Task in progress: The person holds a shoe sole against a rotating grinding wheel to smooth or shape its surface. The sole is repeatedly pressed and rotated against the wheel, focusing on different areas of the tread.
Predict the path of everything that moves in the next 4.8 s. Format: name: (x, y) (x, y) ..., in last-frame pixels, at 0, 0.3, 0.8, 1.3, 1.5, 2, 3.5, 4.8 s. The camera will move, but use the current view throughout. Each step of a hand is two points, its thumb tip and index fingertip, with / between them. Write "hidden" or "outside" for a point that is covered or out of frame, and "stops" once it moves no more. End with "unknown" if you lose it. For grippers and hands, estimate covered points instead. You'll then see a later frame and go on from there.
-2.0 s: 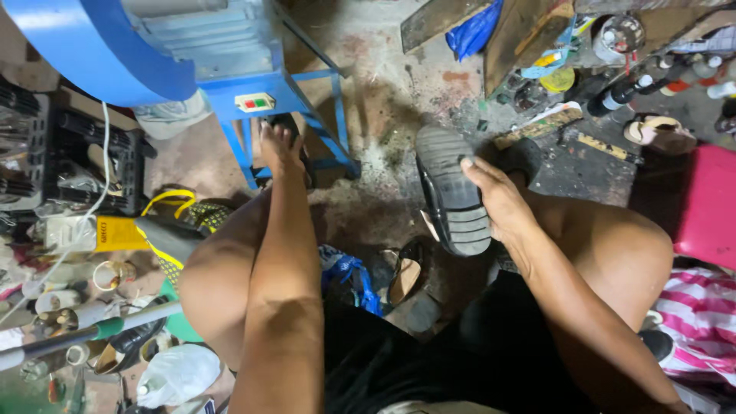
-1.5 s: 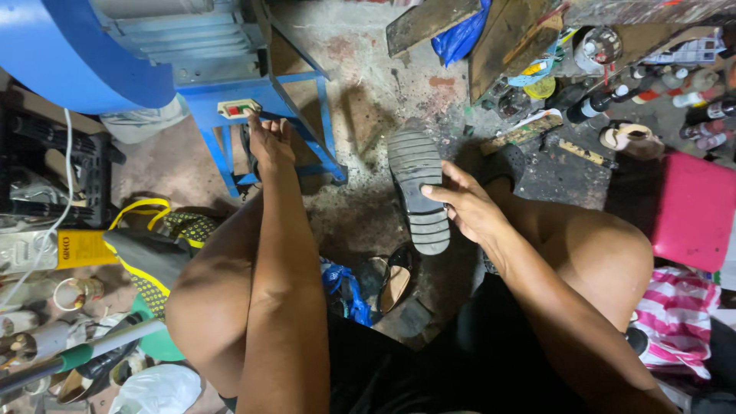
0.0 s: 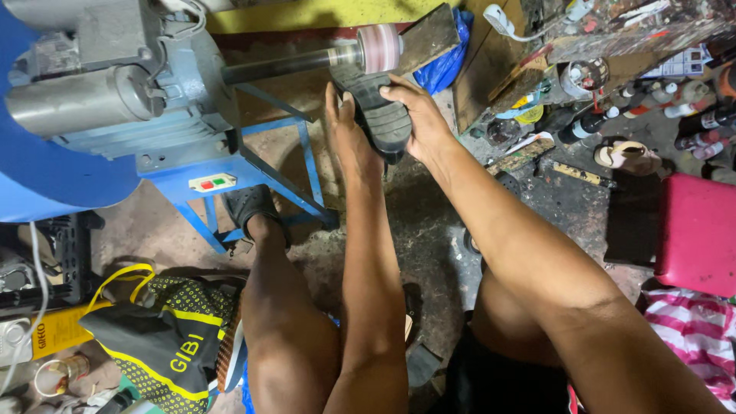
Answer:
black shoe with grey ridged sole: (375, 106) (378, 99) (377, 104) (380, 113) (376, 102) (377, 94) (392, 139) (384, 122)
left hand: (347, 97)/(334, 77) (345, 86)/(332, 70) (356, 90)/(337, 74) (353, 108)/(344, 82) (349, 91)/(342, 68) (347, 80)/(334, 61) (387, 129)/(379, 112) (356, 106)/(351, 85)
right hand: (386, 91)/(376, 76) (386, 80)/(377, 75) (390, 93)/(385, 77) (392, 105)/(383, 87) (387, 91)/(379, 76) (386, 81)/(376, 65) (403, 128)/(403, 128) (397, 117)/(390, 108)

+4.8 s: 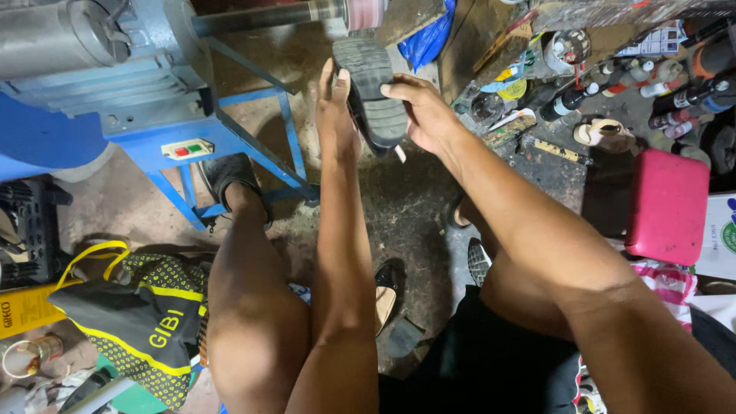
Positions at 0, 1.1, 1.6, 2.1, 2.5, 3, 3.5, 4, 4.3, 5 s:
black shoe with grey ridged sole: (373, 94) (378, 64) (381, 68) (384, 80) (378, 79) (377, 78) (378, 93) (383, 71) (385, 89) (375, 85)
left hand: (343, 76)/(337, 54) (349, 43)/(342, 20) (352, 42)/(349, 19) (359, 66)/(353, 37) (351, 60)/(347, 34) (349, 56)/(343, 25) (354, 79)/(347, 51) (359, 53)/(351, 23) (362, 76)/(351, 41) (334, 48)/(348, 23)
right hand: (386, 88)/(379, 79) (391, 40)/(390, 43) (394, 42)/(391, 43) (399, 75)/(391, 63) (383, 62)/(377, 57) (380, 58)/(374, 49) (386, 85)/(378, 73) (391, 56)/(381, 47) (393, 83)/(384, 60) (378, 63)/(377, 40)

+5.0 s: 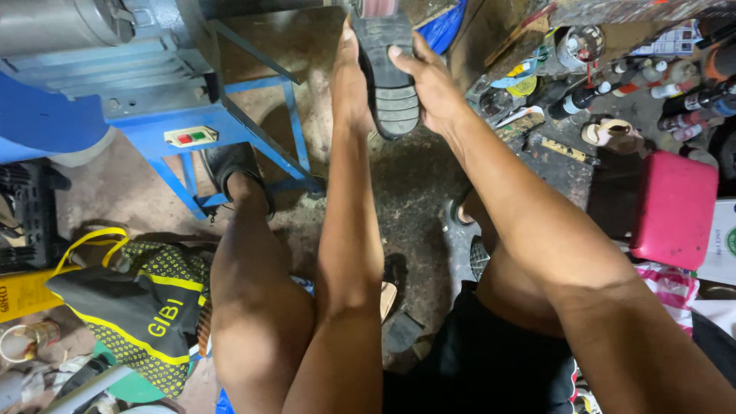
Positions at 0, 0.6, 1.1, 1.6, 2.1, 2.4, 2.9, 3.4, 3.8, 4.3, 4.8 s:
black shoe with grey ridged sole: (388, 74) (393, 87) (383, 76) (379, 48) (381, 47) (380, 48) (382, 43) (379, 73) (412, 99) (456, 86) (459, 81)
left hand: (347, 33)/(362, 7) (366, 59)/(363, 31) (346, 52)/(356, 23) (342, 28)/outside (344, 28)/outside (344, 30)/(330, 3) (343, 29)/(332, 1) (359, 70)/(350, 37) (397, 101)/(391, 56) (438, 102)/(431, 41) (449, 83)/(443, 28)
right hand: (394, 50)/(392, 26) (400, 80)/(401, 44) (391, 75)/(388, 38) (389, 30)/(383, 14) (390, 31)/(383, 10) (392, 32)/(385, 12) (392, 32)/(386, 8) (406, 66)/(390, 50) (435, 97)/(422, 78) (480, 96)/(471, 69) (475, 95)/(474, 67)

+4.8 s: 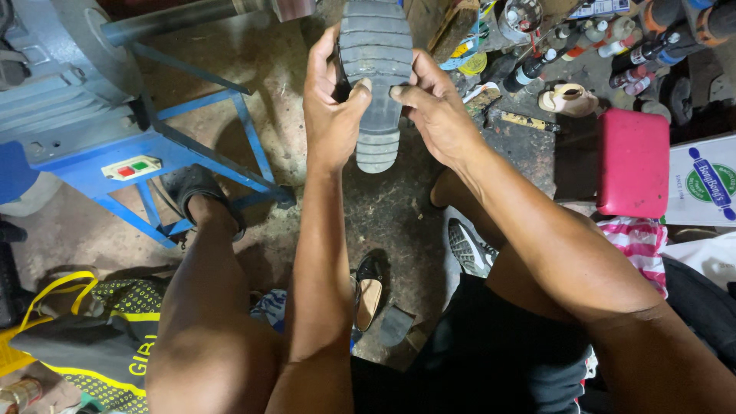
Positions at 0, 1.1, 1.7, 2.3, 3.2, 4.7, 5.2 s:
black shoe with grey ridged sole: (376, 80) (374, 77) (339, 91) (309, 58) (307, 56) (315, 67) (318, 84)
left hand: (366, 84)/(347, 28) (360, 88)/(342, 34) (315, 95)/(307, 55) (277, 50)/(260, 24) (272, 48)/(257, 23) (287, 60)/(276, 30) (298, 78)/(290, 63)
right hand: (395, 92)/(388, 64) (391, 83)/(387, 70) (349, 95)/(345, 76) (310, 38)/(305, 33) (306, 33)/(313, 35) (326, 61)/(321, 41) (327, 73)/(321, 66)

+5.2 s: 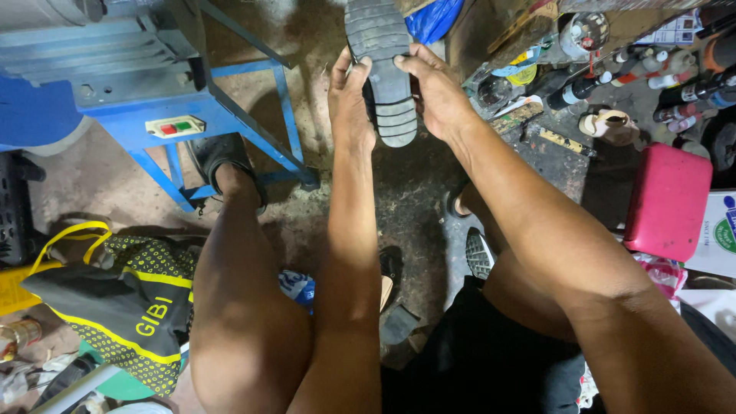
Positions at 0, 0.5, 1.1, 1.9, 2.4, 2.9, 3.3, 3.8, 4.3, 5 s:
black shoe with grey ridged sole: (384, 71) (387, 74) (392, 75) (404, 86) (398, 81) (370, 56) (355, 41) (373, 38) (385, 36) (395, 36)
left hand: (365, 62)/(357, 46) (374, 74)/(359, 50) (378, 82)/(366, 55) (389, 75)/(382, 64) (375, 68)/(371, 59) (355, 60)/(332, 30) (333, 35)/(306, 8) (348, 23)/outside (360, 23)/outside (376, 22)/outside
right hand: (399, 62)/(393, 54) (404, 71)/(396, 60) (408, 72)/(400, 60) (418, 77)/(410, 76) (414, 88)/(409, 75) (387, 50)/(384, 35) (372, 20)/(363, 17) (390, 15)/(379, 12) (404, 16)/(397, 15) (416, 15)/(408, 13)

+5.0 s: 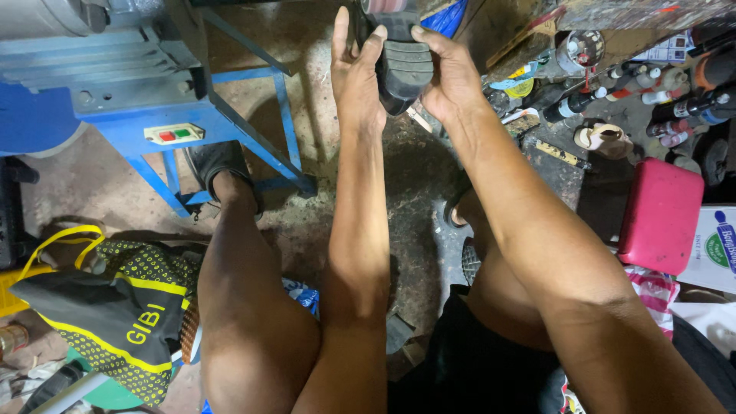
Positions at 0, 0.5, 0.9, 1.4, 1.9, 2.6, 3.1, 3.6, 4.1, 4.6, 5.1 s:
black shoe with grey ridged sole: (398, 51) (392, 74) (396, 83) (396, 89) (384, 78) (375, 57) (386, 54) (384, 68) (395, 53) (402, 57) (402, 59)
left hand: (380, 36)/(345, 7) (371, 64)/(357, 43) (383, 82)/(371, 61) (383, 88)/(370, 61) (364, 68)/(353, 48) (354, 34)/(330, 0) (365, 41)/(340, 5) (357, 55)/(344, 17) (364, 31)/outside (377, 35)/(363, 3) (375, 38)/(361, 5)
right hand: (419, 31)/(410, 28) (413, 71)/(403, 52) (418, 75)/(412, 69) (413, 79)/(410, 77) (397, 71)/(394, 64) (387, 34)/(389, 30) (396, 37)/(394, 33) (397, 51)/(392, 39) (404, 29)/(409, 35) (411, 31)/(404, 23) (412, 35)/(403, 21)

